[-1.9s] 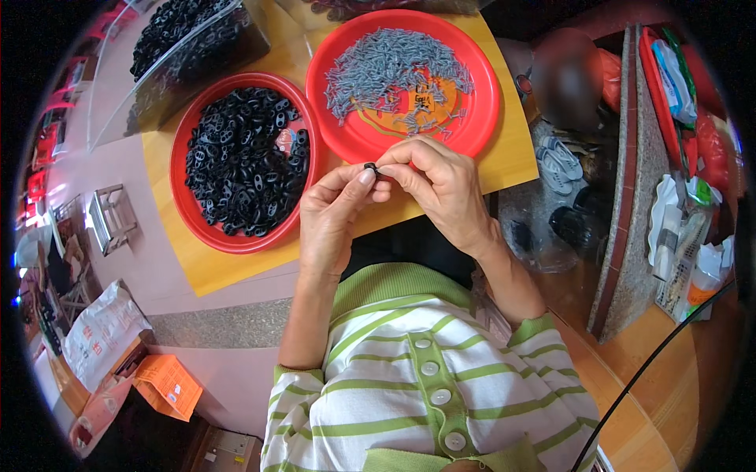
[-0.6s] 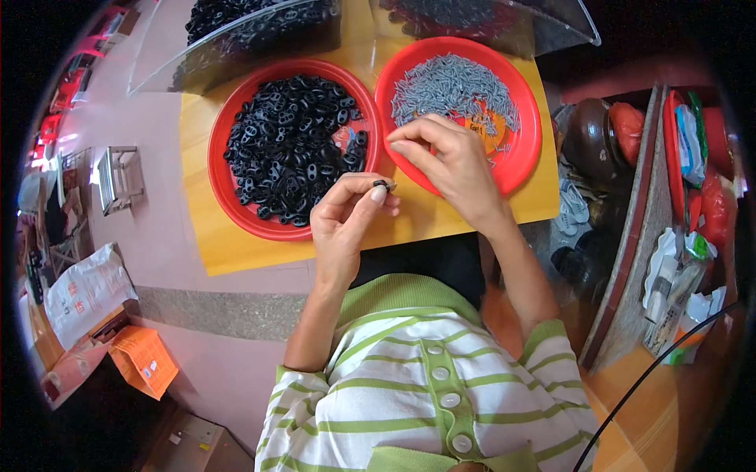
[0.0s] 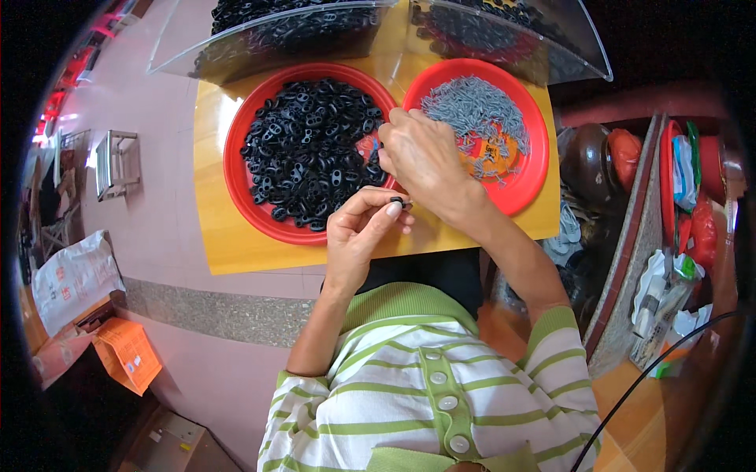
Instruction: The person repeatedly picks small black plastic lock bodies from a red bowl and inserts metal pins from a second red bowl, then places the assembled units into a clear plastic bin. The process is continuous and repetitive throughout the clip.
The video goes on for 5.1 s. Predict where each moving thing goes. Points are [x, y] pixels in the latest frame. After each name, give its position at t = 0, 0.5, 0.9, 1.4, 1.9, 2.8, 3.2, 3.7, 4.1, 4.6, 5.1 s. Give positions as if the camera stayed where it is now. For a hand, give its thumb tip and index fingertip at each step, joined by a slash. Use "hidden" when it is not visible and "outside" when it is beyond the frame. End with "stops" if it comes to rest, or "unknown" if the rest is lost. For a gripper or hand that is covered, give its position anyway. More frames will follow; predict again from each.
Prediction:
small black plastic lock insert: [396, 202] [404, 184] [429, 172] [434, 173] [433, 175] [433, 173] [437, 180] [436, 189] [444, 191] [449, 194] [451, 191]
small grey metal pin: [408, 204] [416, 183] [438, 170] hidden hidden hidden hidden hidden hidden hidden hidden
black plastic lock body: hidden [421, 151] [448, 163] [446, 170] [445, 173] [441, 175] [441, 182] [440, 190] [447, 192] [452, 192] [455, 187]
left hand: [394, 207]/[402, 201] [402, 189]/[409, 185] [428, 178]/[431, 172] [433, 180]/[437, 175] [435, 183]/[438, 172] [426, 180]/[433, 176] [423, 176]/[425, 156] [418, 192]/[421, 167] [436, 203]/[434, 175] [445, 204]/[440, 175] [447, 201]/[438, 168]
right hand: [388, 149]/[395, 143] [438, 150]/[426, 150] [466, 168]/[453, 167] [463, 176]/[451, 170] [462, 177]/[453, 177] [446, 196]/[456, 181] [444, 200]/[461, 185] [452, 204]/[463, 190] [463, 194]/[461, 189] [468, 195]/[460, 193] [474, 191]/[462, 190]

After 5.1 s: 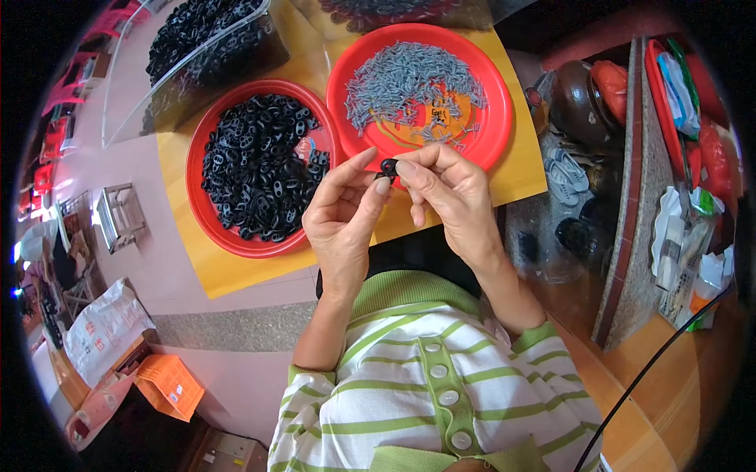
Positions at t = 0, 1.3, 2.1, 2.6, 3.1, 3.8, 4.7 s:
black plastic lock body: [390, 166] [395, 175] [392, 173] [387, 170] [394, 178] stops
left hand: [385, 184]/[368, 152] [393, 188]/[391, 163] [387, 186]/[380, 158] [382, 186]/[372, 159] [391, 190]/[387, 163] [386, 194]/[380, 165] [384, 193]/[378, 166]
right hand: [409, 165]/[400, 167] [412, 176]/[405, 181] [408, 169]/[403, 158] [403, 173]/[399, 164] [411, 183]/[404, 176] [404, 195]/[401, 172] [401, 199]/[405, 170]

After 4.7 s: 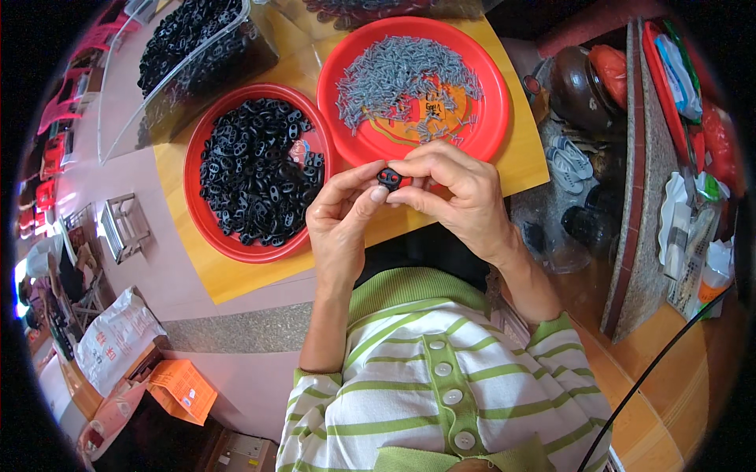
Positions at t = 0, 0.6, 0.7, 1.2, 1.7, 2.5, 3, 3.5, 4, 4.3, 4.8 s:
left hand: [380, 193]/[373, 165] [384, 198]/[377, 171] [383, 198]/[376, 173] [376, 196]/[368, 177] [266, 187]/[255, 162] [310, 160]/[309, 143] [307, 161]/[307, 152] [312, 160]/[309, 154] [313, 164]/[310, 155] [306, 173]/[298, 161] [309, 189]/[300, 177]
right hand: [397, 198]/[400, 168] [398, 202]/[400, 176] [398, 202]/[401, 178] [388, 200]/[394, 182] outside [442, 117]/[444, 111] [525, 129]/[531, 127] [541, 121]/[528, 126] [540, 85]/[564, 59] outside outside

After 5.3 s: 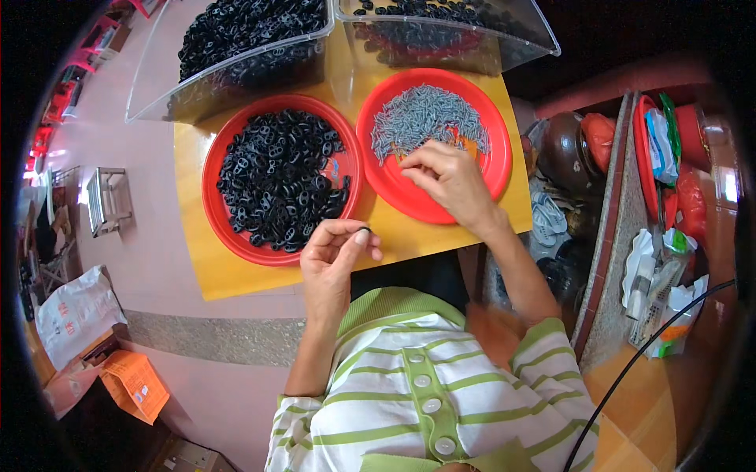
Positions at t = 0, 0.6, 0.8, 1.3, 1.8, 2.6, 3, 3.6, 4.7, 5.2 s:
small black plastic lock insert: [365, 230] [393, 232] [391, 226] [402, 222] hidden hidden hidden [399, 193] [392, 198] [392, 204]
small grey metal pin: hidden hidden hidden hidden [413, 181] [415, 186] [414, 185] [407, 184] [405, 201] [401, 205]
left hand: [361, 234]/[363, 226] [387, 237]/[390, 224] [390, 232]/[391, 217] [395, 224]/[397, 217] [401, 194]/[403, 182] [409, 194]/[409, 193] [406, 189]/[407, 183] [396, 188]/[405, 179] [389, 204]/[396, 197] [385, 207]/[393, 203]
right hand: [414, 167]/[411, 162] [405, 169]/[407, 164] [402, 170]/[406, 166] [409, 181]/[414, 171] [419, 185]/[420, 182] [423, 187]/[423, 183] [422, 187]/[423, 181] [421, 190]/[424, 183] [415, 206]/[418, 198] [413, 208]/[413, 202]

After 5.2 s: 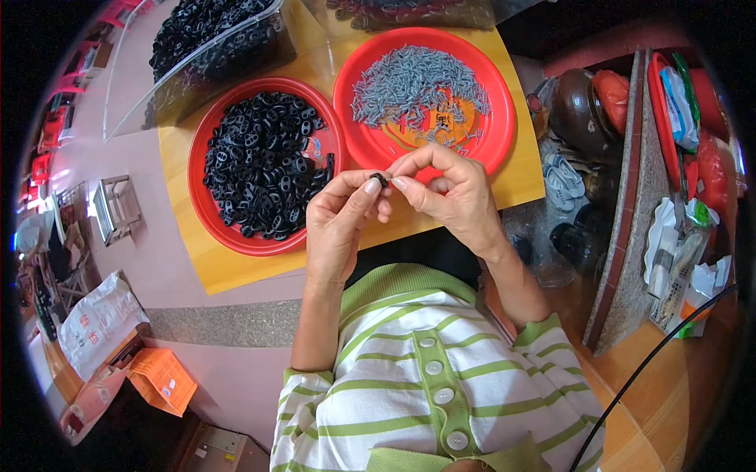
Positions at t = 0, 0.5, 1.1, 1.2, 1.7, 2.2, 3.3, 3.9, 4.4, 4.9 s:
small black plastic lock insert: [379, 179] [377, 182] [368, 183] [374, 177] [366, 172] [362, 187] [329, 211] [327, 215] [327, 213] [327, 207]
small grey metal pin: [389, 181] [386, 183] [376, 185] [381, 177] [372, 170] [367, 187] [338, 207] [337, 211] [337, 209] [337, 203]
left hand: [371, 184]/[381, 178] [372, 187]/[379, 181] [367, 189]/[372, 185] [373, 184]/[378, 179] [361, 179]/[370, 165] [361, 195]/[364, 183] [324, 217]/[332, 205] [322, 220]/[330, 210] [323, 220]/[329, 210] [322, 213]/[330, 203]
right hand: [402, 182]/[402, 175] [398, 185]/[404, 178] [388, 186]/[394, 178] [389, 182]/[395, 174] [389, 169]/[388, 160] [373, 192]/[376, 190] [309, 162]/[301, 150] [317, 144]/[319, 129] [318, 145]/[326, 128] [336, 152]/[339, 142]

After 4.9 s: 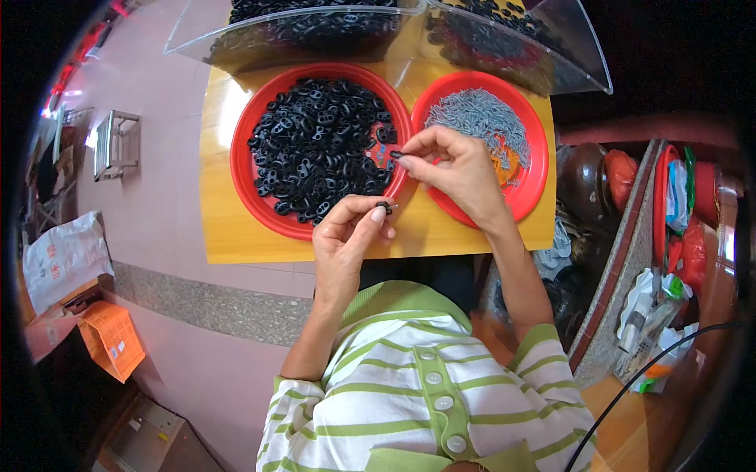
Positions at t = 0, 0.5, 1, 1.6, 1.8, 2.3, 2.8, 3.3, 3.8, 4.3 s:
small black plastic lock insert: [384, 208] [407, 187] [419, 196] [424, 197] [426, 203] [423, 194] [417, 197] [422, 201] [417, 195] [420, 194]
small grey metal pin: [395, 206] [417, 186] [429, 198] [433, 200] [434, 205] [432, 194] [426, 194] hidden hidden hidden
black plastic lock body: [397, 155] [428, 182] [438, 186] [442, 192] [441, 197] [442, 189] [438, 193] [437, 195] [437, 194] [430, 195]
left hand: [378, 212]/[387, 205] [404, 191]/[411, 182] [415, 200]/[423, 190] [420, 202]/[428, 193] [423, 204]/[430, 194] [420, 198]/[424, 192] [416, 200]/[421, 195] [418, 206]/[422, 198] [416, 201]/[420, 194] [419, 201]/[422, 191]
right hand: [406, 161]/[409, 152] [438, 194]/[441, 178] [449, 191]/[448, 179] [450, 193]/[443, 184] [448, 201]/[442, 189] [453, 196]/[449, 186] [448, 200]/[442, 191] [447, 200]/[442, 193] [451, 198]/[442, 192] [443, 200]/[436, 195]

